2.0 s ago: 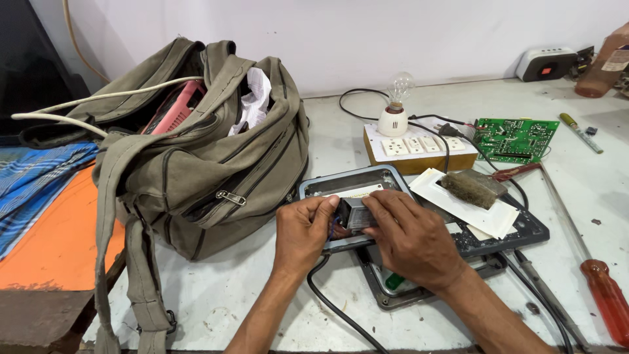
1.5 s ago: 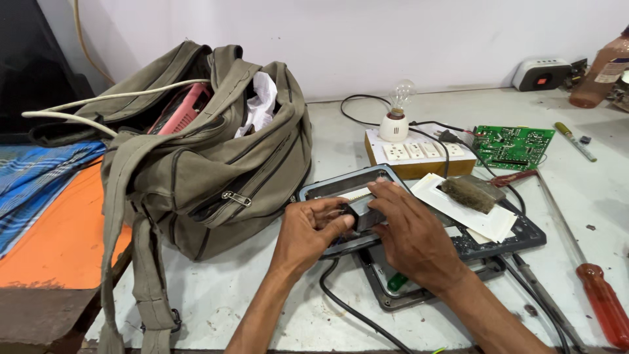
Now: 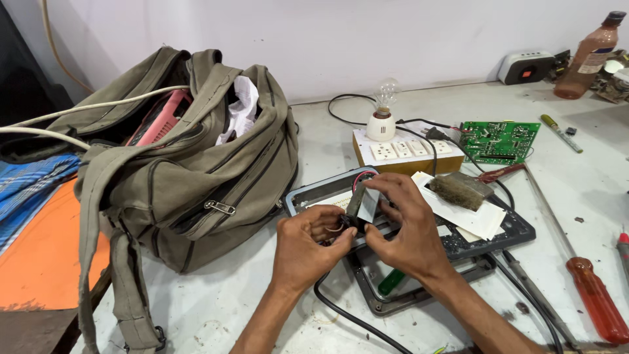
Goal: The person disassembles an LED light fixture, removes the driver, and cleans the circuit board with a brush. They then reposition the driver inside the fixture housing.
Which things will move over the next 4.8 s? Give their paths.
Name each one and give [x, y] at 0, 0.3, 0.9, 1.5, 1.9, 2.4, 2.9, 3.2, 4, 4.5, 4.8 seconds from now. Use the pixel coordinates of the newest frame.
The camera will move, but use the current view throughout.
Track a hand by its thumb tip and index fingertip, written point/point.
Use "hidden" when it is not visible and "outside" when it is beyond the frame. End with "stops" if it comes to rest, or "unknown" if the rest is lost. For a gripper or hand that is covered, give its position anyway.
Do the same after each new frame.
left hand: [352, 232]/[345, 212] [353, 236]/[347, 212] [354, 239]/[351, 215] [354, 241]/[352, 216] [351, 243]/[347, 222] [341, 243]/[345, 217] [348, 230]/[341, 209] [345, 225]/[345, 224] [351, 222]/[351, 220] [341, 218]/[350, 202] [358, 243]/[347, 192]
right hand: [367, 227]/[365, 183] [369, 234]/[356, 204] [365, 239]/[360, 209] [366, 237]/[364, 209] [362, 239]/[363, 211] [363, 240]/[368, 219] [361, 240]/[364, 225] [360, 245]/[362, 229] [364, 239]/[367, 175] [380, 230]/[368, 177] [373, 230]/[364, 182]

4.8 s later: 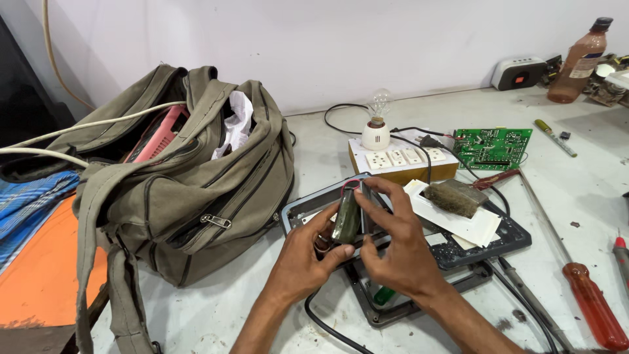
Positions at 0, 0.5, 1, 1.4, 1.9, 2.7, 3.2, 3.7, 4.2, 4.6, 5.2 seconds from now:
grey driver casing: [366, 213] [363, 216] hidden hidden hidden hidden [359, 219] [375, 205] [373, 205] [361, 213] [353, 213]
olive insulating sleeve: [347, 216] [355, 215] [353, 216] [359, 216] [363, 214] [363, 215] [354, 224] [365, 233] [358, 228] [354, 219] [338, 213]
left hand: [351, 253]/[340, 203] [349, 251]/[340, 205] [342, 249]/[331, 204] [338, 243]/[331, 199] [339, 246]/[329, 197] [338, 247]/[330, 199] [336, 246]/[335, 211] [346, 256]/[345, 224] [347, 251]/[335, 218] [344, 247]/[337, 218] [327, 233]/[339, 201]
right hand: [366, 240]/[355, 193] [357, 237]/[364, 198] [356, 236]/[362, 236] [367, 229]/[377, 236] [373, 228]/[385, 235] [370, 230]/[379, 234] [368, 231]/[369, 181] [366, 233]/[369, 185] [369, 229]/[365, 192] [350, 238]/[364, 182] [358, 234]/[353, 180]

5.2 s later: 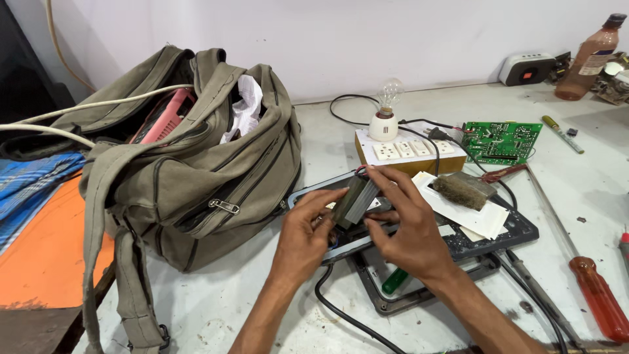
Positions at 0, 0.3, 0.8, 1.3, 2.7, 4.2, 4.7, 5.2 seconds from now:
small LED driver circuit board: [348, 202] [348, 200] [345, 197] [365, 213] [369, 217] [372, 212] [360, 202] [361, 206]
grey driver casing: [364, 202] [364, 199] [389, 188] [402, 183] [403, 165] [383, 160] stops
olive insulating sleeve: [347, 201] [346, 202] [348, 199] [373, 209] hidden hidden hidden hidden
left hand: [335, 221]/[348, 190] [345, 241]/[350, 191] [343, 221]/[335, 194] [350, 226]/[346, 214] [359, 233]/[355, 207] [363, 228]/[355, 205] [347, 198]/[357, 190] [347, 205]/[360, 188]
right hand: [367, 222]/[365, 168] [364, 213]/[372, 173] [399, 182]/[405, 174] [399, 191]/[403, 172] [392, 207]/[371, 186] [379, 196]/[374, 180] [375, 208]/[373, 188] [378, 203]/[378, 195]

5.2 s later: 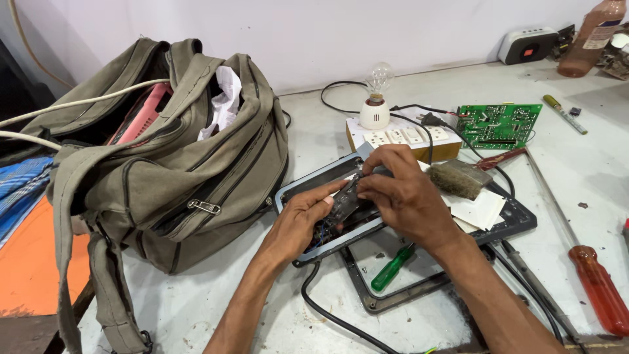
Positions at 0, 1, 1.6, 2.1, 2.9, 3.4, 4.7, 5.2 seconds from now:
small LED driver circuit board: [346, 202] [347, 199] [349, 197] [348, 199] [360, 209] [359, 207] [354, 207] [351, 214]
left hand: [331, 200]/[346, 182] [327, 195]/[346, 188] [327, 198]/[344, 187] [336, 201]/[340, 179] [344, 232]/[337, 175] [346, 231]/[332, 174] [345, 229]/[339, 198] [345, 231]/[337, 198]
right hand: [362, 198]/[361, 189] [367, 184]/[371, 181] [372, 176]/[375, 176] [371, 181]/[360, 159] [374, 225]/[364, 193] [371, 225]/[364, 193] [381, 194]/[381, 182] [412, 179]/[408, 171]

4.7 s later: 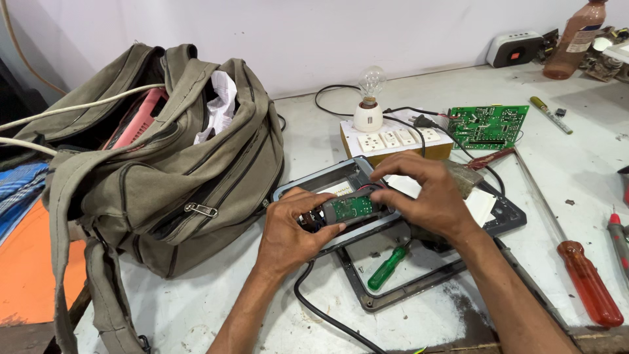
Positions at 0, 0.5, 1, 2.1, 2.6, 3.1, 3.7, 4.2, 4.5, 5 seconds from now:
small LED driver circuit board: [351, 207] [347, 214] [347, 215] [327, 222] [324, 221] [325, 221] [339, 215] [338, 212] stops
wide brush with maroon handle: [464, 175] [464, 175] [452, 180] [357, 223] [351, 220] [352, 216] [366, 196] [367, 198] [364, 200] [368, 197]
right hand: [377, 194]/[376, 182] [406, 179]/[402, 171] [479, 196]/[440, 164] [356, 204]/[367, 182] [353, 206]/[359, 181] [352, 206]/[358, 176] [360, 197]/[370, 173] [359, 199]/[368, 175] [352, 194]/[362, 168] [352, 197]/[364, 175]

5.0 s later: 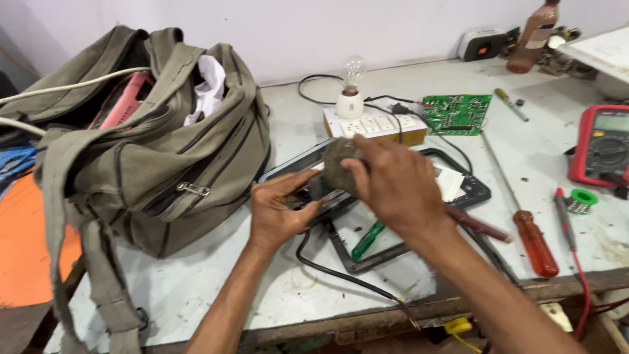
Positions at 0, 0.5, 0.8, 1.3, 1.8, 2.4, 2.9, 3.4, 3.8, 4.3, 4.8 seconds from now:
small LED driver circuit board: [320, 187] [319, 193] [316, 191] [323, 180] [325, 178] [327, 177] [333, 179] [334, 179] [330, 179] stops
wide brush with maroon handle: [354, 166] [350, 188] [348, 183] [365, 151] [389, 130] [396, 134] [393, 127] stops
left hand: [320, 200]/[315, 172] [322, 203]/[320, 171] [321, 199]/[316, 168] [321, 199]/[316, 168] [317, 196]/[316, 167] [318, 198]/[317, 168] [327, 201]/[309, 140] [315, 183]/[301, 182] [317, 185]/[304, 180] [307, 185]/[301, 181] [304, 186]/[302, 175]
right hand: [339, 169]/[349, 150] [341, 175]/[349, 147] [342, 171]/[353, 160] [365, 141]/[370, 123] [384, 140]/[390, 121] [365, 164]/[367, 139] [356, 190]/[354, 159] [354, 193]/[355, 166] [352, 192]/[355, 165] [346, 196]/[351, 169] [346, 197]/[350, 170]

